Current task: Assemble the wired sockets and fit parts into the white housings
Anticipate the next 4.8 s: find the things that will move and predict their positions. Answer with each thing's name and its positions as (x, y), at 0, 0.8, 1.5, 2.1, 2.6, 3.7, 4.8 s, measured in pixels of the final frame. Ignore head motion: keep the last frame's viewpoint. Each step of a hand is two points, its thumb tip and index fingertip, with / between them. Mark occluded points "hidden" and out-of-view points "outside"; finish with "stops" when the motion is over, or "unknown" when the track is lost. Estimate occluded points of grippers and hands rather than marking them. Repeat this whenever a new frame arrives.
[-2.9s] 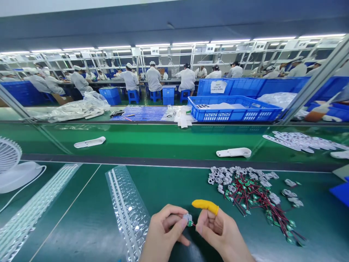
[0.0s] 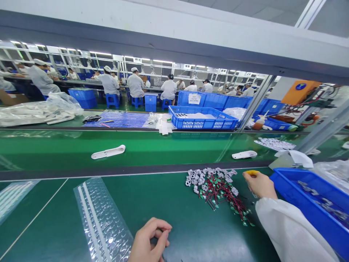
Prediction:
gray plastic socket: hidden (164, 208) (158, 219) (158, 221) (157, 221) (161, 224) (166, 223)
small green board with wires: hidden hidden hidden hidden (202, 190) (173, 222) (169, 227)
left hand: (171, 228)/(172, 230) (158, 222)/(166, 203) (165, 219)/(165, 216) (164, 220)/(167, 217) (163, 217)/(165, 217) (168, 217)/(171, 219) (167, 221)/(169, 220)
right hand: (239, 168)/(241, 172) (180, 198)/(177, 194) (210, 191)/(207, 194) (212, 189)/(209, 190) (207, 188)/(204, 191) (175, 216)/(175, 219) (170, 221)/(174, 223)

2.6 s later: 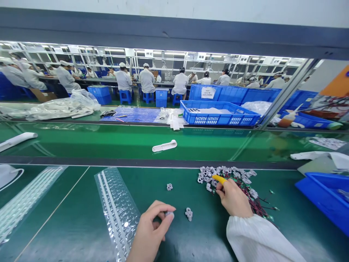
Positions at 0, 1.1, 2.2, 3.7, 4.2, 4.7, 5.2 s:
gray plastic socket: (169, 214) (174, 217) (179, 217) hidden hidden hidden hidden
small green board with wires: (216, 189) (185, 217) (182, 221) hidden hidden hidden hidden
white plastic housing: (165, 146) (165, 146) (165, 146) (165, 146) (161, 154) (157, 165) (135, 185)
clear film sheet with white stripes: (118, 212) (118, 212) (118, 212) (118, 212) (118, 212) (118, 212) (127, 218)
right hand: (221, 188)/(218, 190) (188, 212)/(188, 215) (183, 216)/(187, 218) (265, 162)/(270, 160) unknown

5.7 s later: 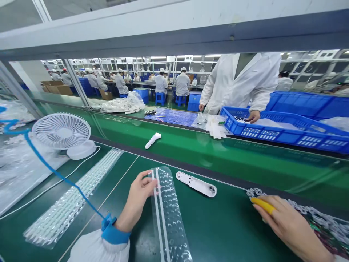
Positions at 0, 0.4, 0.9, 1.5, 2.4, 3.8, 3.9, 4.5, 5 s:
white plastic housing: (196, 184) (196, 184) (196, 184) (196, 184) (192, 186) (195, 207) stops
clear film sheet with white stripes: (169, 217) (178, 218) (180, 206) (178, 205) (175, 205) (176, 204) stops
left hand: (159, 176)/(155, 171) (168, 181)/(164, 182) (191, 211)/(185, 208) (185, 203)/(180, 201) (176, 196)/(168, 182) (182, 210)/(182, 199) (182, 211)/(181, 199) (182, 213)/(181, 202) (182, 217)/(180, 204)
right hand: (258, 207)/(253, 200) (195, 219)/(192, 210) (187, 198)/(192, 198) (190, 209)/(185, 205) (199, 190)/(196, 190) (226, 214)/(207, 205) (225, 214)/(205, 208) (217, 215)/(212, 197) (221, 214)/(215, 200)

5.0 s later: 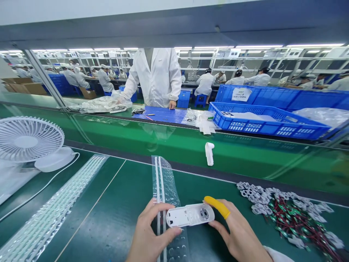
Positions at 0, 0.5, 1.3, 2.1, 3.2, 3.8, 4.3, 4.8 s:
white plastic housing: (190, 215) (193, 217) (198, 221) (209, 156) (299, 173) stops
white plastic housing: (209, 154) (209, 154) (209, 154) (209, 154) (204, 195) (190, 197) stops
clear film sheet with white stripes: (169, 209) (171, 208) (170, 209) (163, 202) (172, 213) (173, 215) (171, 210) (173, 214)
left hand: (174, 225)/(173, 210) (176, 228)/(175, 214) (179, 229)/(178, 221) (167, 207)/(164, 195) (171, 208)/(166, 193) (173, 210)/(158, 185) (172, 213)/(160, 188) (173, 211)/(161, 190)
right hand: (214, 215)/(207, 201) (215, 215)/(208, 202) (221, 217)/(210, 206) (215, 157)/(218, 155) (186, 183)/(181, 182) (185, 208)/(180, 210) (180, 211)/(175, 213) (180, 213)/(176, 213)

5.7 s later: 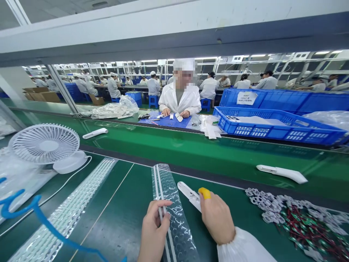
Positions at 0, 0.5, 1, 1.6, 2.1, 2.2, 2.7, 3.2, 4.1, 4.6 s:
white plastic housing: (195, 199) (200, 224) (201, 223) (201, 224) (201, 222) (201, 222) (202, 225) (203, 227) (211, 166) (246, 170)
clear film sheet with white stripes: (173, 215) (184, 217) (184, 222) (182, 222) (180, 221) (180, 220) (181, 220) (180, 221) (184, 223) (184, 221)
left hand: (170, 208)/(171, 203) (187, 226)/(186, 208) (187, 228)/(185, 214) (188, 228)/(185, 215) (187, 227)/(184, 216) (189, 227)/(184, 216) (190, 232)/(186, 220) (190, 236)/(185, 222) (187, 223)/(176, 196) (187, 221)/(172, 194)
right hand: (200, 193)/(198, 198) (202, 202)/(206, 215) (222, 218)/(219, 220) (234, 223)/(218, 218) (222, 224)/(215, 207) (223, 224)/(215, 208) (225, 223)/(215, 209) (225, 227)/(215, 212) (222, 172)/(220, 174) (206, 198)/(203, 199)

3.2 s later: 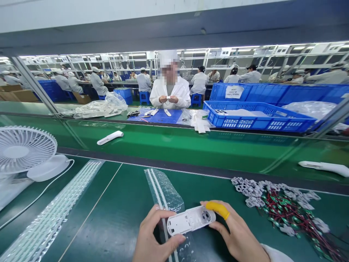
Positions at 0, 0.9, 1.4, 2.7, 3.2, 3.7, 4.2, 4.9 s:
white plastic housing: (191, 219) (200, 159) (276, 165) stops
white plastic housing: (110, 138) (110, 138) (110, 138) (110, 138) (155, 139) (227, 205) (219, 221) (215, 227)
clear film sheet with white stripes: (169, 216) (173, 218) (172, 217) (169, 202) stops
left hand: (178, 230)/(174, 217) (175, 218)/(165, 193) (175, 216)/(161, 190) (145, 176)/(144, 175) (148, 144)/(147, 141) (194, 220)/(199, 206) (194, 236)/(198, 223) (184, 233)/(192, 223)
right hand: (212, 217)/(203, 203) (210, 164)/(208, 166) (193, 192)/(190, 193) (223, 221)/(221, 219) unknown

